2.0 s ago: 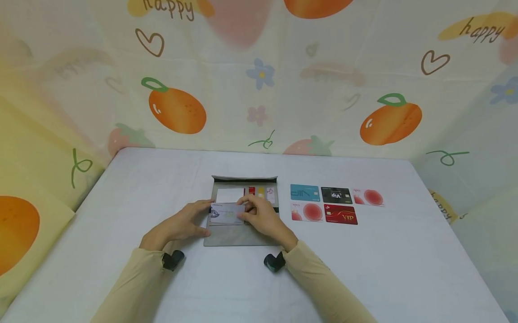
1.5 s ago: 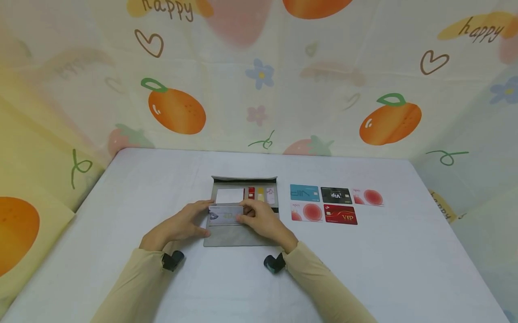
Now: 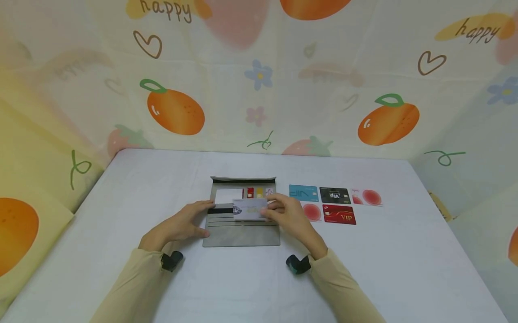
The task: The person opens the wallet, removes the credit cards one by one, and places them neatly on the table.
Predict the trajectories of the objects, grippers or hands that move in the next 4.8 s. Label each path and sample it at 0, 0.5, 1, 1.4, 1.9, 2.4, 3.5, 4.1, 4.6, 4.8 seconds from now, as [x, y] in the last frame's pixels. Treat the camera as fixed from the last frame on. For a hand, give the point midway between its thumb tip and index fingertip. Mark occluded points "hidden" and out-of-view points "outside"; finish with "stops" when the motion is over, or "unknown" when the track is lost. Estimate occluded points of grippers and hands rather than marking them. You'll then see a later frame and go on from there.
silver-lavender card with diamond print: [250, 209] [266, 210] [281, 208] [293, 207] [308, 206] [324, 205] [351, 208] [365, 210] [372, 213] [373, 215]
right hand: [257, 206] [272, 205] [287, 205] [300, 204] [314, 204] [331, 203] [358, 203] [372, 206] [379, 209] [380, 210]

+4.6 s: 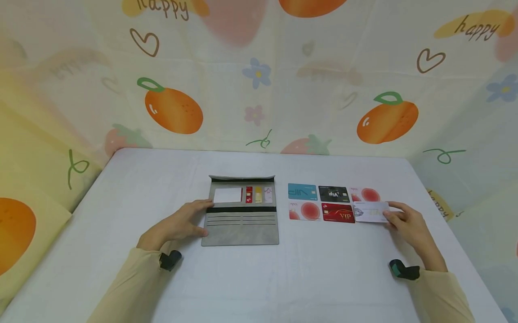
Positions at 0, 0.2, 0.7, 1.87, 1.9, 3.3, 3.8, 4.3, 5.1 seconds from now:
right hand: [378, 208] [379, 209] [380, 212] [373, 213] [373, 213] [332, 199] [316, 198] [298, 193] [271, 193]

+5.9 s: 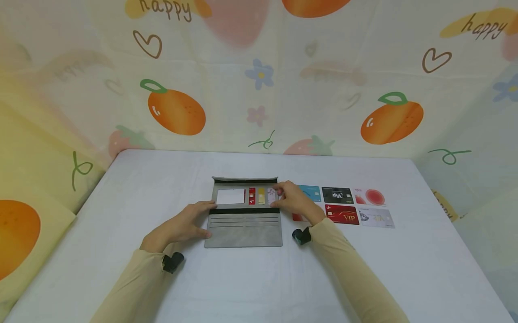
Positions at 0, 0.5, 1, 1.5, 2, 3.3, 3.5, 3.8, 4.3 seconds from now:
pale pink floral card: [271, 196] [272, 195] [272, 195] [276, 195] [277, 196] [289, 196] [295, 199] [299, 203] [307, 210]
right hand: [267, 196] [268, 194] [270, 192] [276, 191] [277, 192] [295, 195] [299, 197] [305, 200] [314, 207]

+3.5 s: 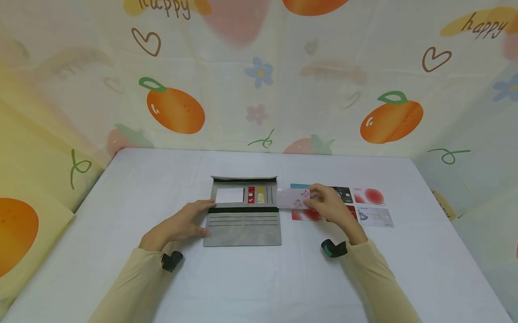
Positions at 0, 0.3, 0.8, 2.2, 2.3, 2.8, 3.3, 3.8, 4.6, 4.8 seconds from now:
pale pink floral card: [294, 198] [298, 202] [306, 209] [309, 232] stops
right hand: [298, 197] [304, 199] [313, 206] [316, 226] [316, 227] [318, 228] [317, 226] [310, 219] [287, 203] [279, 199]

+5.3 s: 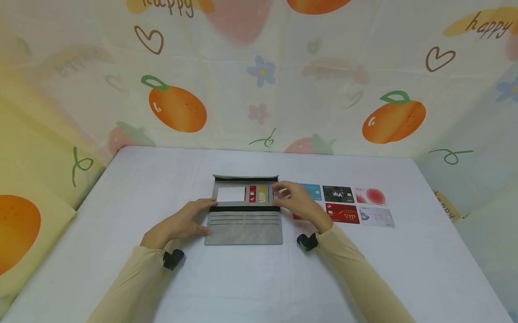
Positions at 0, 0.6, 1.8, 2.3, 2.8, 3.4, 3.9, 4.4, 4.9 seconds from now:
gold card: [262, 194] [262, 194] [263, 193] [267, 194] [269, 194] [270, 195] [273, 196] [275, 197] [278, 195]
right hand: [267, 195] [258, 195] [257, 194] [264, 193] [267, 192] [271, 192] [277, 194] [279, 197] [283, 191]

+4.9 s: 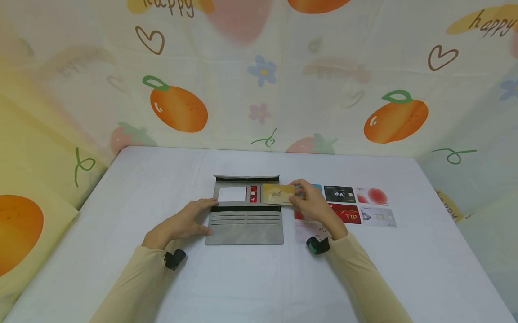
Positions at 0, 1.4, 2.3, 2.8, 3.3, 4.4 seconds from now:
gold card: [279, 195] [302, 204] [331, 216] [344, 221] [348, 226] [351, 234]
right hand: [284, 191] [310, 200] [338, 212] [351, 217] [355, 222] [357, 229]

